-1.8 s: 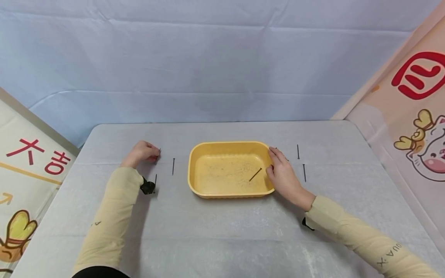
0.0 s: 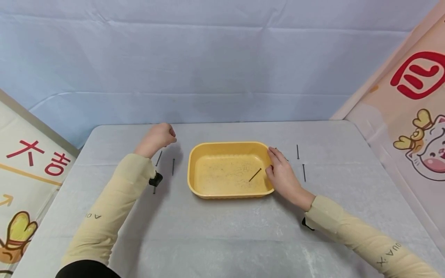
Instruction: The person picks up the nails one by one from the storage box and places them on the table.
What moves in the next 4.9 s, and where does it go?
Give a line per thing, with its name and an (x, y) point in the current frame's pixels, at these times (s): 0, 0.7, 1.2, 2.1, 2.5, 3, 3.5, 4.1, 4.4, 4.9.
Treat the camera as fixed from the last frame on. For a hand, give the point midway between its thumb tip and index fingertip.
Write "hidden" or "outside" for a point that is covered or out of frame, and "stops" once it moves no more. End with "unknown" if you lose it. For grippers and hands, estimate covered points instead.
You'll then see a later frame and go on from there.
left hand: (179, 139) (197, 135) (211, 134) (233, 137) (241, 140) (251, 147) (257, 156) (262, 163) (261, 166) (260, 170)

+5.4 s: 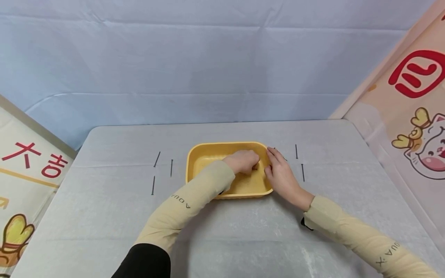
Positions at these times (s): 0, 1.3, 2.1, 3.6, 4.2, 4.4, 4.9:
black nail: (253, 170) (254, 160) (251, 160) (231, 162) (220, 165) (218, 166) (207, 170)
left hand: (255, 168) (259, 161) (252, 161) (231, 162) (222, 165) (219, 168) (209, 172)

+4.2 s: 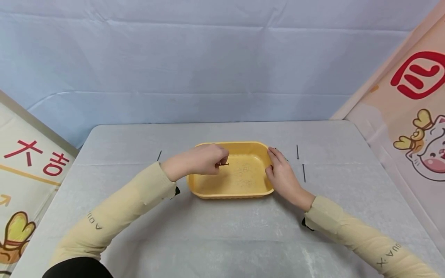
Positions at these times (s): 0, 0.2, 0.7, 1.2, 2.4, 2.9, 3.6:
black nail: (222, 164) (219, 166) (209, 170) (197, 172) (177, 184) (173, 189) (171, 194)
left hand: (223, 165) (221, 167) (210, 171) (200, 175) (183, 184) (179, 188) (178, 192)

